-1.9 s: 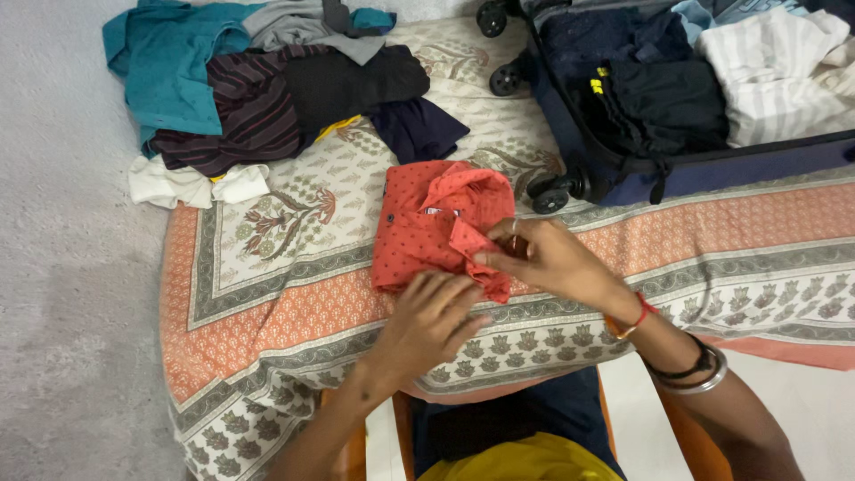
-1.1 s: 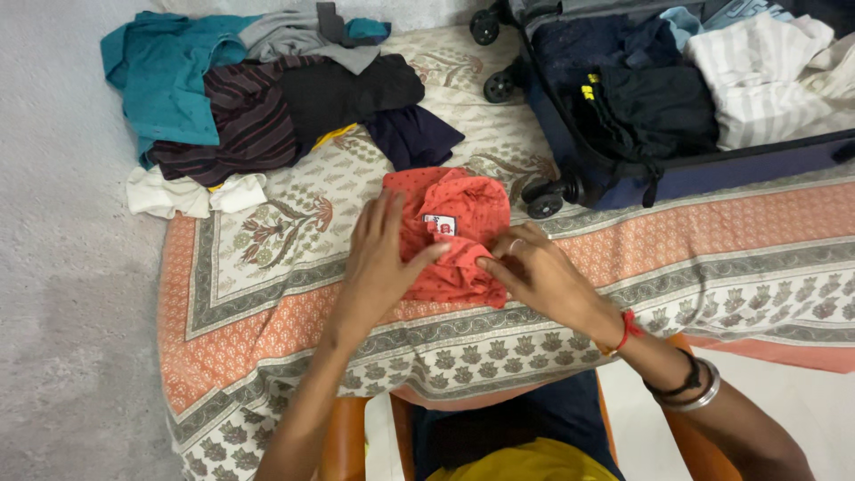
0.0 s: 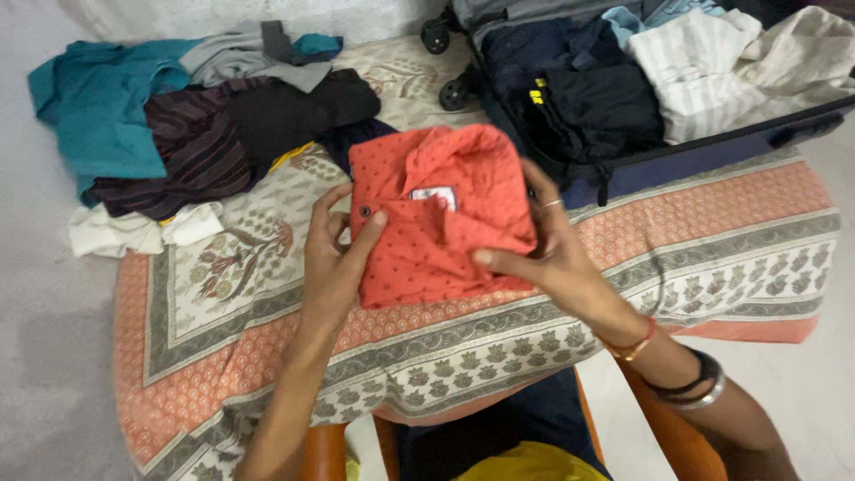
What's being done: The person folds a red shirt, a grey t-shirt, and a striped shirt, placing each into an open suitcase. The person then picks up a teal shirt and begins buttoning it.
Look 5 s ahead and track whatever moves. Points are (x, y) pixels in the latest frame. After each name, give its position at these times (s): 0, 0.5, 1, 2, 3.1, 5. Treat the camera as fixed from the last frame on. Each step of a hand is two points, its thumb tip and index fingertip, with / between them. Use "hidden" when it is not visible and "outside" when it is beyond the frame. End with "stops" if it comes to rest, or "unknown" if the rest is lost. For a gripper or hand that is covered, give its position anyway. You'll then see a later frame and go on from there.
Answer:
red dotted shirt: (441, 214) (675, 20) outside (648, 17) (663, 14) (663, 14)
grey t-shirt with dark collar: (254, 59) (254, 59) (254, 59) (254, 59) (254, 59) (369, 75)
left hand: (381, 216)/(355, 183) (598, 31)/outside (616, 8)/outside (650, 64)/(623, 37) (608, 75)/(580, 71) unknown
right hand: (480, 258)/(514, 156) (722, 28)/outside outside (656, 72)/(640, 53) (669, 51)/(677, 25) (393, 43)/outside

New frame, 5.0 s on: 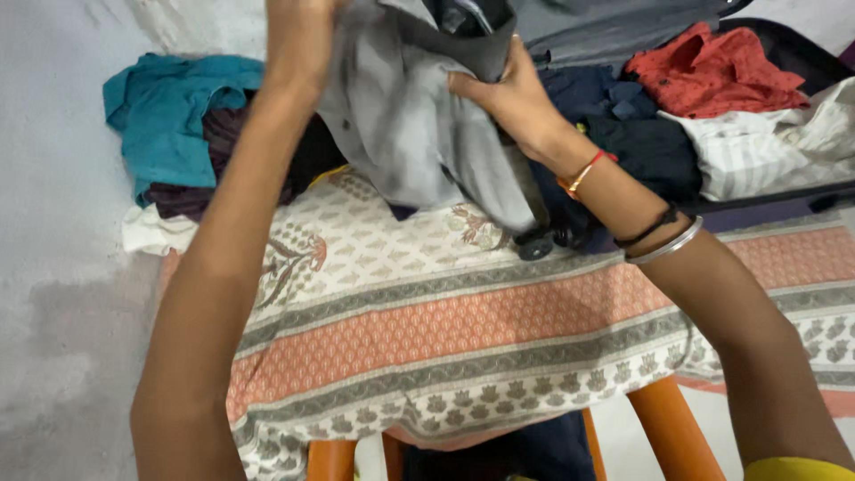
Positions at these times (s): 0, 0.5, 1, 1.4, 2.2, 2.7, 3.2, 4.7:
grey t-shirt with dark collar: (421, 114) (408, 161) (437, 220) (415, 219) (392, 245) (419, 284) (427, 278) (434, 285)
right hand: (448, 87)/(474, 32) (452, 113)/(450, 82) (446, 158)/(435, 148) (437, 222)/(435, 204) (482, 116)/(464, 110) (576, 153)/(533, 137) (498, 162)/(496, 142) (534, 368)/(559, 354)

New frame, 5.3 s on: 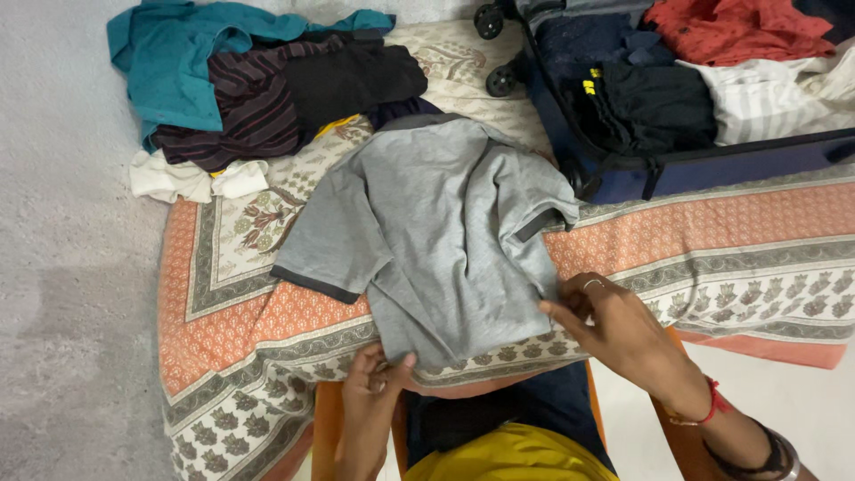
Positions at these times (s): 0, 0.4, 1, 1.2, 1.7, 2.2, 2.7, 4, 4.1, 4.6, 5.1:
grey t-shirt with dark collar: (438, 243) (439, 243) (440, 232) (441, 240) (439, 234) (454, 284) (452, 270) (462, 264) stops
left hand: (408, 362)/(401, 349) (416, 374)/(402, 362) (383, 306)/(377, 299) (413, 355)/(413, 334) (368, 276)/(378, 261) (453, 416)/(446, 385) (320, 307)/(295, 296) (384, 165)/(363, 132) (382, 161)/(360, 132) (369, 149)/(361, 130) (391, 117)/(389, 134)
right hand: (546, 306)/(567, 295) (557, 305)/(561, 288) (551, 265)/(540, 247) (567, 341)/(541, 303) (575, 192)/(563, 186) (548, 329)/(556, 295) (559, 338)/(595, 334) (452, 128)/(459, 126) (456, 142)/(468, 145) (469, 144)/(475, 125) (423, 144)/(427, 117)

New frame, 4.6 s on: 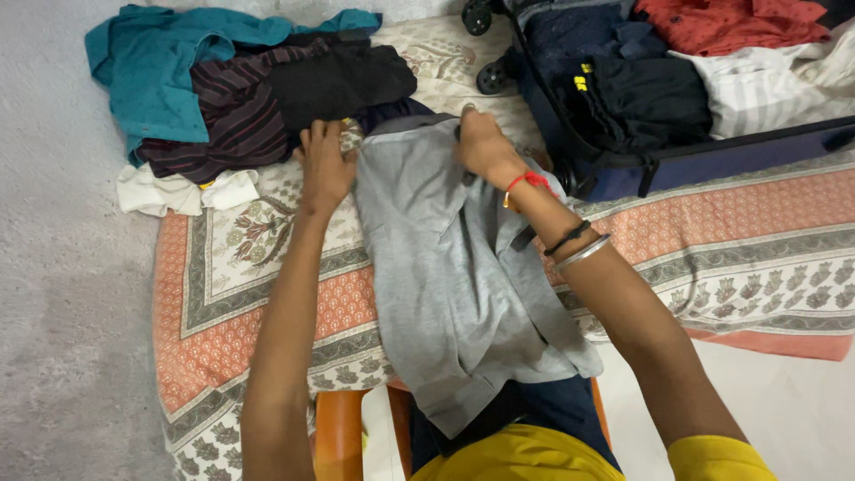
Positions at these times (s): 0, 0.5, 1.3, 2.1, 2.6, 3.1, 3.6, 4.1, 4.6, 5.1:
left hand: (359, 152)/(350, 132) (379, 119)/(378, 136) (527, 215)/(507, 191) (432, 166)/(431, 152) (421, 207)/(408, 153) (364, 147)/(360, 155) (409, 145)/(379, 117) (491, 221)/(462, 159) (443, 222)/(450, 162) (472, 255)/(473, 225)
right hand: (460, 143)/(466, 124) (413, 147)/(417, 119) (507, 159)/(513, 129) (480, 97)/(486, 103) (496, 161)/(481, 142) (456, 137)/(459, 123) (434, 131)/(424, 136) (465, 148)/(477, 124) (464, 137)/(464, 131) (469, 163)/(456, 128)

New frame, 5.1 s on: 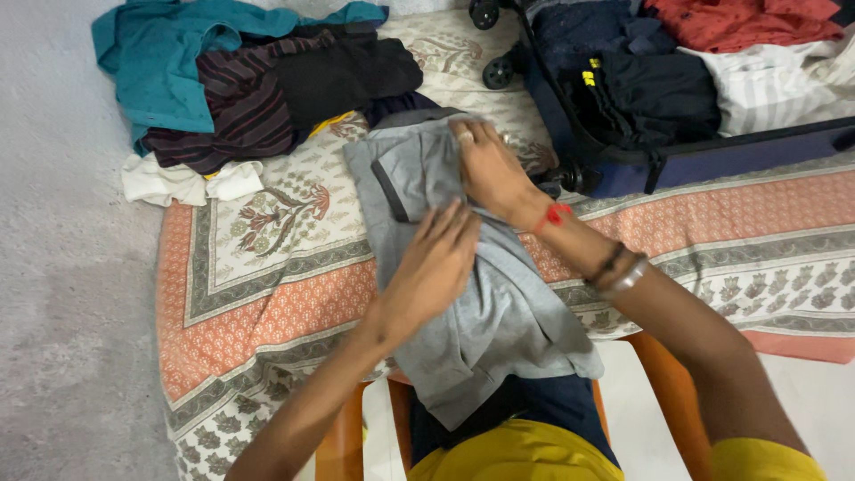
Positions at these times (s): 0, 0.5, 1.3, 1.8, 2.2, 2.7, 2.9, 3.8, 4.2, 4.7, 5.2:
grey t-shirt with dark collar: (457, 267) (452, 262) (447, 271) (450, 266) (447, 267) (450, 272) (450, 273) (450, 266) (449, 267) (456, 291) (458, 300)
left hand: (472, 250)/(473, 219) (474, 378)/(466, 371) (545, 374)/(546, 353) (520, 353)/(505, 344) (535, 379)/(532, 374) (527, 382)/(504, 328) (528, 370)/(507, 319) (422, 362)/(412, 355) (446, 394)/(430, 366) (460, 476)/(457, 415) (432, 461)/(426, 428)
right hand: (470, 158)/(458, 122) (542, 327)/(550, 292) (549, 342)/(547, 322) (554, 330)/(551, 317) (553, 328)/(551, 309) (527, 382)/(537, 370) (527, 381)/(537, 367) (540, 378)/(561, 367) (531, 400)/(518, 370) (550, 443)/(546, 414) (585, 415)/(567, 396)

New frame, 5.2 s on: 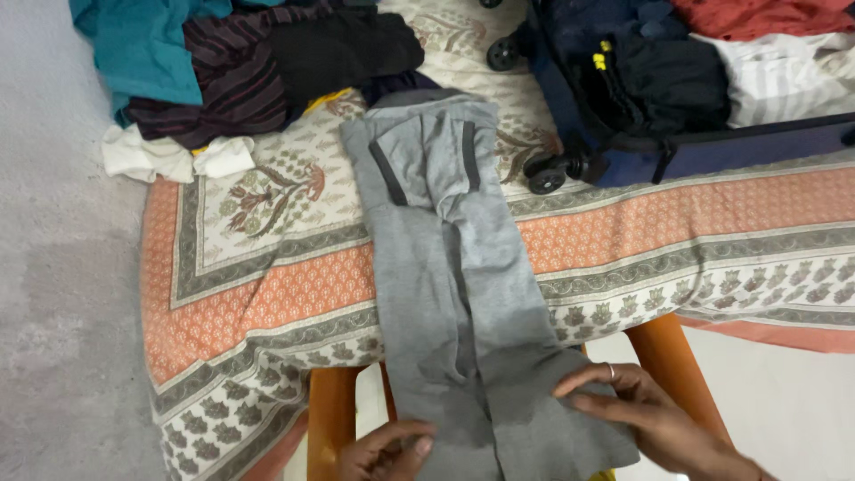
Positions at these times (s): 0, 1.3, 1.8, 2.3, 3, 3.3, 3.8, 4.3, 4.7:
grey t-shirt with dark collar: (457, 283) (447, 233) (446, 230) (444, 234) (444, 223) (445, 202) (452, 245) (447, 205) (446, 211)
left hand: (426, 444)/(420, 412) (407, 343)/(379, 324) (397, 353)/(370, 336) (397, 356)/(376, 336) (378, 340)/(384, 310) (368, 284)/(373, 260) (335, 302)/(342, 286) (348, 151)/(346, 156) (357, 157)/(342, 139)
right hand: (584, 403)/(565, 383) (523, 235)/(538, 212) (532, 238)/(542, 225) (536, 334)/(555, 303) (547, 324)/(552, 275) (566, 266)/(576, 247) (597, 247)/(626, 210) (510, 129)/(524, 74) (509, 147)/(501, 101)

